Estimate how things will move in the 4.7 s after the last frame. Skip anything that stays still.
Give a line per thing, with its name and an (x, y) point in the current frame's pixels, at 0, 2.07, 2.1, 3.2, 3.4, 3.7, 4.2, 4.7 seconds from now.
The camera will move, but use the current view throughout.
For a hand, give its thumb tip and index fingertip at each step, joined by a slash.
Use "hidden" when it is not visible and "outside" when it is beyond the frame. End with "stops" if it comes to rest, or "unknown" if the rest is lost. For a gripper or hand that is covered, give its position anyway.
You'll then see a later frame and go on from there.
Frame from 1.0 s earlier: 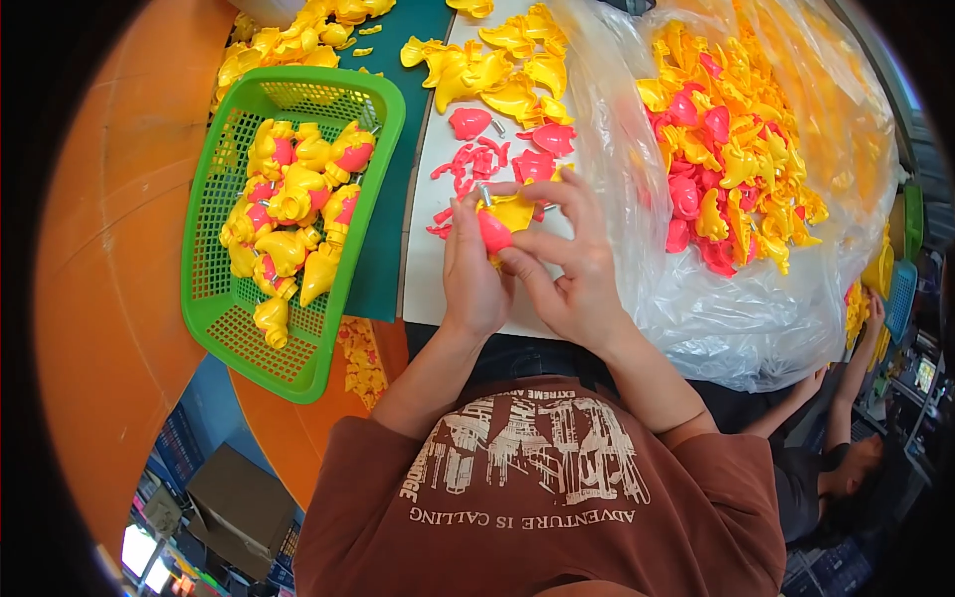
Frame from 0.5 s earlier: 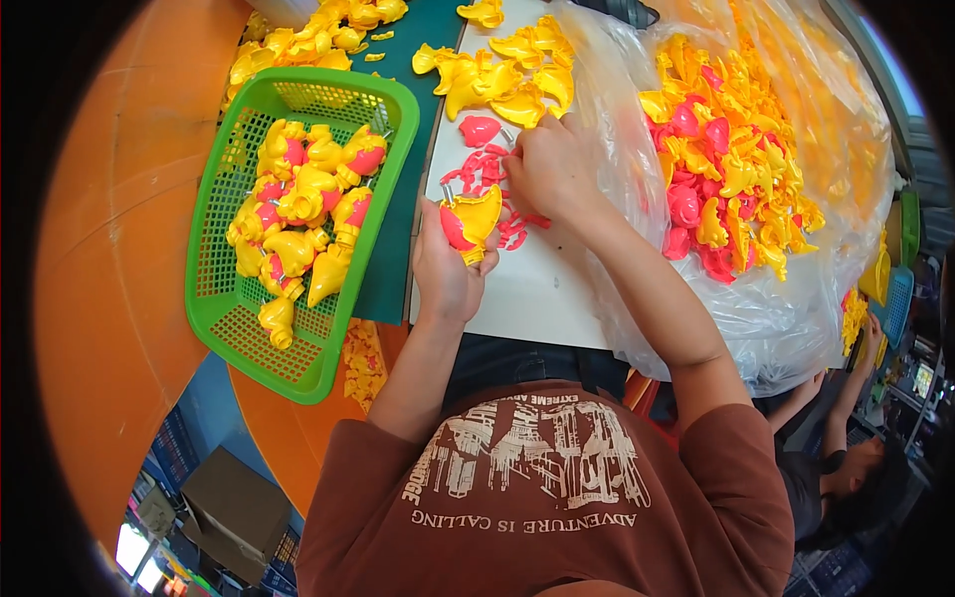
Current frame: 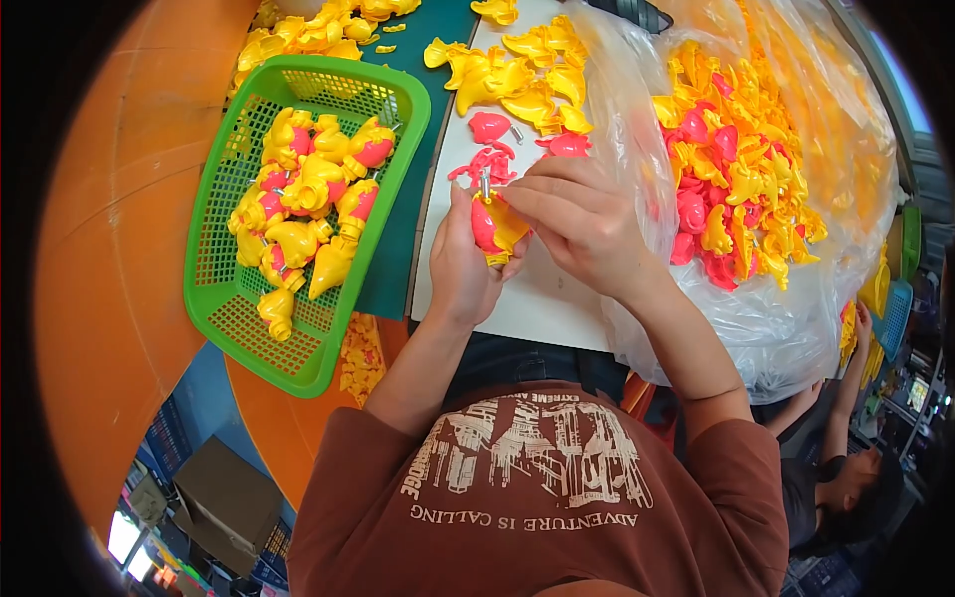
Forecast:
yellow toy body with pink belly: (497, 224) (485, 233) (484, 230) (508, 214) (513, 217) (507, 220) (535, 222) (537, 220)
yellow toy shell half: (530, 107) (530, 107) (530, 107) (539, 201) (534, 204) (525, 215) (548, 233) (549, 230)
small pink spike strip: hidden (491, 203) (491, 197) (517, 171) (523, 179) (533, 190) (549, 209) (548, 207)
left hand: (450, 185)/(510, 194) (445, 192)/(498, 198) (440, 192)/(494, 194) (457, 178)/(516, 154) (460, 180)/(525, 160) (513, 208)/(529, 172) (552, 248)/(534, 193) (558, 250)/(532, 197)
right hand: (527, 206)/(515, 193) (516, 197)/(512, 178) (519, 171)/(518, 153) (538, 243)/(543, 181) (536, 255)/(535, 186) (532, 264)/(515, 200) (590, 191)/(556, 179) (592, 198)/(561, 214)

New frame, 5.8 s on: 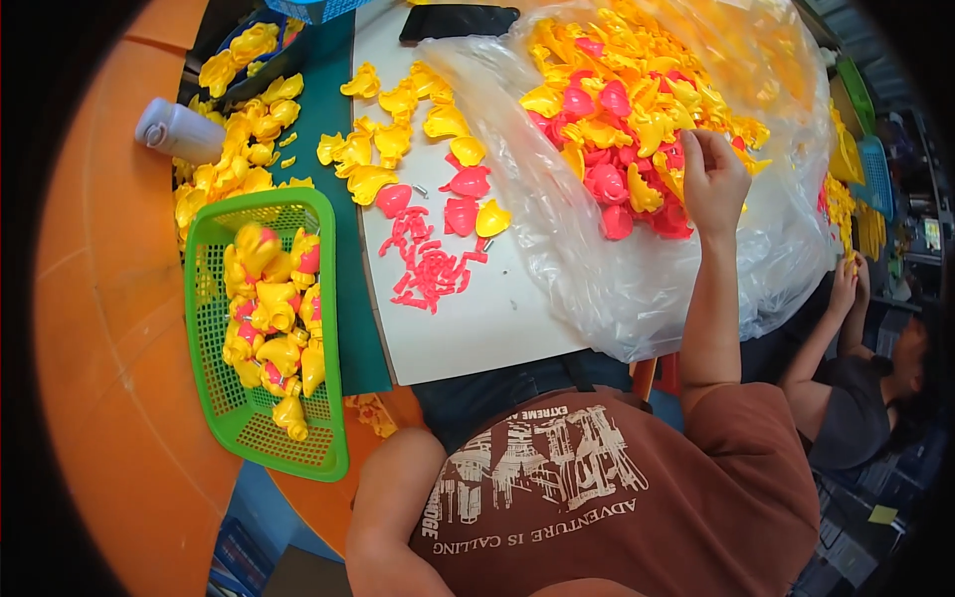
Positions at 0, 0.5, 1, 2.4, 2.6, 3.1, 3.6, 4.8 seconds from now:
yellow toy half with screw: hidden hidden (590, 189) (426, 240) (430, 238) (443, 236) (445, 241) (436, 249)
pink belly piece: (460, 216) (460, 216) (460, 216) (433, 256) (438, 255) (442, 260) (443, 271) (433, 273)
left hand: outside outside (385, 327)/(438, 267) (386, 252)/(416, 214) (388, 253)/(417, 211) (397, 251)/(428, 207) (399, 253)/(434, 213) (382, 265)/(432, 230)
right hand: (685, 134)/(687, 134) (697, 139)/(707, 137) (618, 211)/(618, 199) (455, 269)/(442, 257) (462, 269)/(454, 258) (464, 265)/(457, 257) (465, 278)/(461, 266) (469, 259)/(446, 253)

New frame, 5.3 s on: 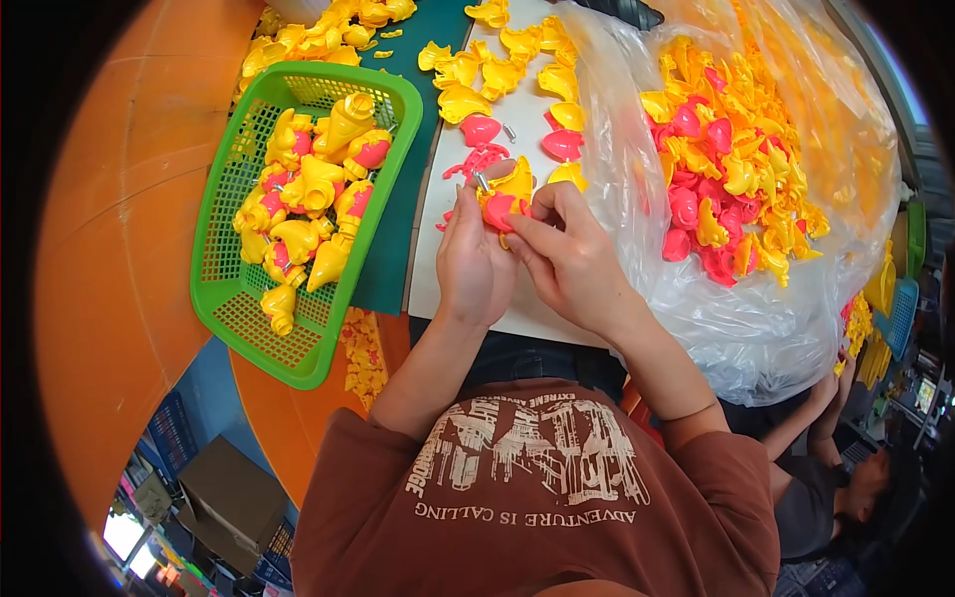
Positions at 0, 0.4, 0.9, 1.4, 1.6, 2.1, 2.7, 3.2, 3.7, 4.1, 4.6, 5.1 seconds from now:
yellow toy half with screw: (512, 188) (516, 185) (521, 190) (524, 196) (523, 208) (530, 232) (529, 235) (499, 229) (459, 178) (511, 171) (518, 180) (519, 194)
pink belly piece: (501, 212) (508, 209) (506, 218) (505, 219) (497, 222) (506, 230) (507, 233) (476, 230) (441, 195) (483, 194) (497, 198) (505, 198)
yellow toy shell half: (500, 78) (500, 78) (500, 78) (500, 78) (500, 78) (500, 78) (500, 78) (500, 78) (503, 91) (504, 186) (559, 179) (541, 190)
small pink spike strip: hidden hidden hidden hidden (573, 193) (530, 194) (528, 199) (492, 188) (445, 161) (498, 152) (504, 155) (514, 155)
left hand: (455, 187)/(507, 160) (459, 186)/(509, 157) (463, 188)/(522, 161) (465, 194)/(518, 169) (462, 193)/(518, 179) (476, 191)/(538, 193) (479, 195)/(535, 198) (447, 198)/(501, 192) (408, 178)/(451, 154) (446, 173)/(506, 149) (454, 175)/(508, 150) (465, 170)/(511, 147)
right hand: (515, 244)/(514, 218) (532, 217)/(531, 210) (524, 234)/(530, 221) (537, 237)/(541, 218) (559, 217)/(562, 185) (544, 212)/(538, 197) (552, 214)/(543, 203) (502, 195)/(492, 166) (529, 152)/(522, 137) (529, 260)/(494, 242) (542, 260)/(506, 241) (544, 240)/(561, 168)

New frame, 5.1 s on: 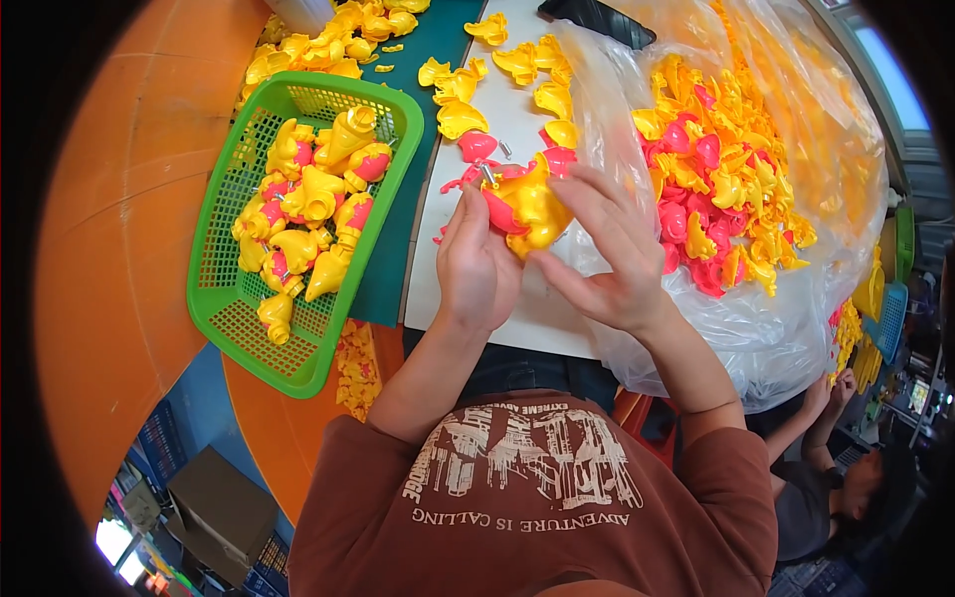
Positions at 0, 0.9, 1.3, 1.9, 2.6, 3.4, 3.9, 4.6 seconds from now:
yellow toy half with screw: (515, 209) (516, 227) (537, 222) (535, 227) (521, 217) (508, 234) (338, 194) (364, 179)
pink belly piece: (501, 213) (499, 227) (506, 233) (511, 235) hidden hidden hidden (361, 177)
yellow toy shell half: (537, 206) (529, 228) (551, 230) (548, 234) (535, 224) (526, 242) (359, 199) hidden
small pink spike strip: (510, 172) (534, 190) (546, 200) (544, 198) (533, 195) (523, 218) hidden hidden
left hand: (464, 186)/(508, 164) (506, 217)/(520, 182) (517, 235)/(529, 190) (529, 230)/(539, 190) (532, 235)/(518, 190) (521, 256)/(504, 211) (392, 195)/(350, 165) (494, 213)/(488, 171)
right hand: (540, 254)/(557, 185) (550, 265)/(536, 212) (576, 230)/(562, 172) (574, 192)/(556, 166) (556, 174)/(525, 196) (548, 184)/(541, 212) (582, 192)/(583, 179) (706, 168)/(688, 122)

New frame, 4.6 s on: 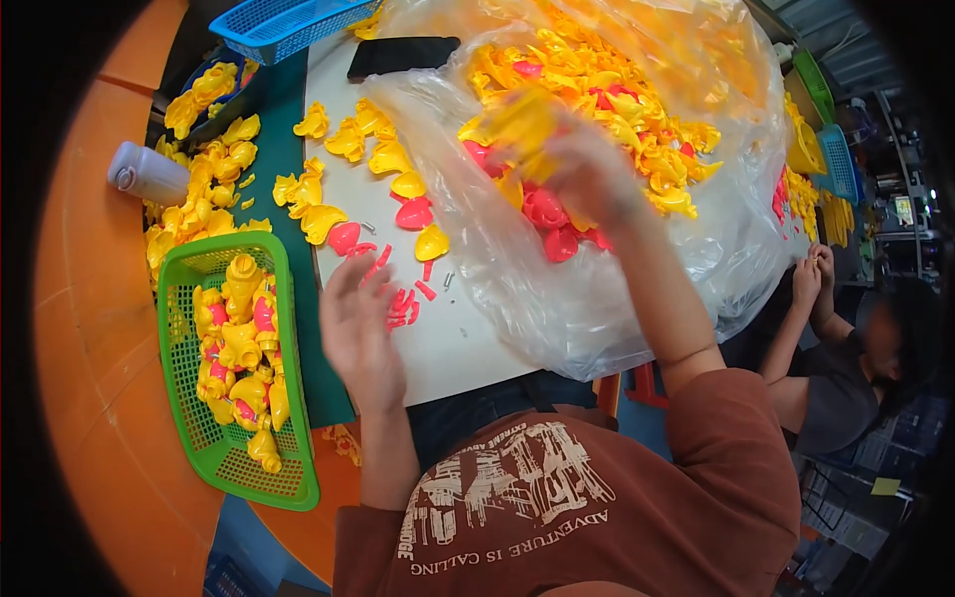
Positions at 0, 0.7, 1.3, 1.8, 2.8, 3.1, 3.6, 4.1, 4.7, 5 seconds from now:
yellow toy half with screw: (521, 127) (373, 291) (382, 290) (384, 270) (393, 264) (395, 266) (395, 269) (388, 268) (385, 307) (369, 315)
pink belly piece: (413, 213) (413, 213) (405, 204) (383, 291) (390, 293) (391, 293) (388, 299) (382, 298) (363, 320) (349, 329)
yellow belly piece: (431, 243) (431, 240) (422, 254) (422, 254) (422, 254) (422, 254) (422, 254) (422, 254) (409, 177) (355, 171)
left hand: (370, 295)/(354, 259) (361, 294)/(369, 277) (352, 287)/(373, 264) (344, 288)/(371, 250) (354, 288)/(382, 245) (356, 286)/(387, 245) (353, 291)/(385, 249) (347, 291)/(378, 249) (330, 302)/(370, 285) (320, 308)/(362, 293)
right hand: (549, 144)/(516, 108) (439, 239)/(450, 233) (427, 214)/(422, 208) (402, 293)/(394, 290) (405, 297)/(401, 291) (408, 295)/(402, 290) (402, 308)/(402, 304) (398, 304)/(395, 299) (409, 212)/(411, 201) (273, 149)/(270, 123)

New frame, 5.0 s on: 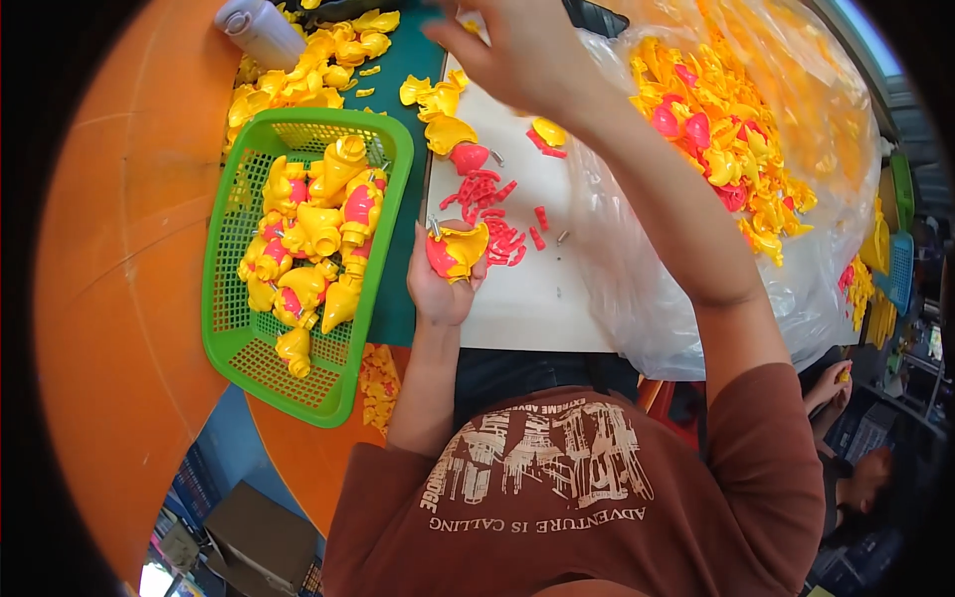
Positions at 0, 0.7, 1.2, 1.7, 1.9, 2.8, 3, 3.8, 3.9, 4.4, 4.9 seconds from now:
yellow toy half with screw: (463, 248) (465, 235) (463, 239) (494, 239) (500, 241) (532, 258) (533, 259) (485, 238) (474, 244) (478, 244) (474, 237)
pink belly piece: (439, 255) (442, 242) (440, 246) (469, 248) (472, 248) (509, 262) (511, 261) (459, 243) (449, 249) stops
yellow belly piece: (492, 102) (378, 65) stops
curved yellow shell piece: (549, 131) (549, 131) (549, 131) (549, 131) (549, 131) (549, 131) (549, 131) (405, 79) (384, 74) (283, 61) hidden
small pink spike strip: hidden (504, 190) (507, 196) (533, 200) (552, 200) hidden hidden (482, 214) (473, 219) (478, 219) (471, 213)
left hand: (410, 225)/(463, 223) (408, 216)/(462, 212) (410, 216)/(460, 216) (437, 210)/(491, 213) (441, 210)/(498, 214) (484, 215)/(533, 227) (484, 218)/(533, 234) (429, 217)/(479, 211) (421, 224)/(470, 218) (422, 224)/(469, 219) (418, 220)/(466, 209)
right hand: (440, 43)/(441, 19) (525, 172)/(521, 164) (522, 197)/(523, 190) (549, 206)/(534, 185) (558, 218)/(548, 192) (566, 243)/(549, 227) (561, 242)/(545, 225) (515, 117)/(533, 100) (519, 124)/(538, 110) (397, 40)/(402, 6) (455, 116)/(455, 109)

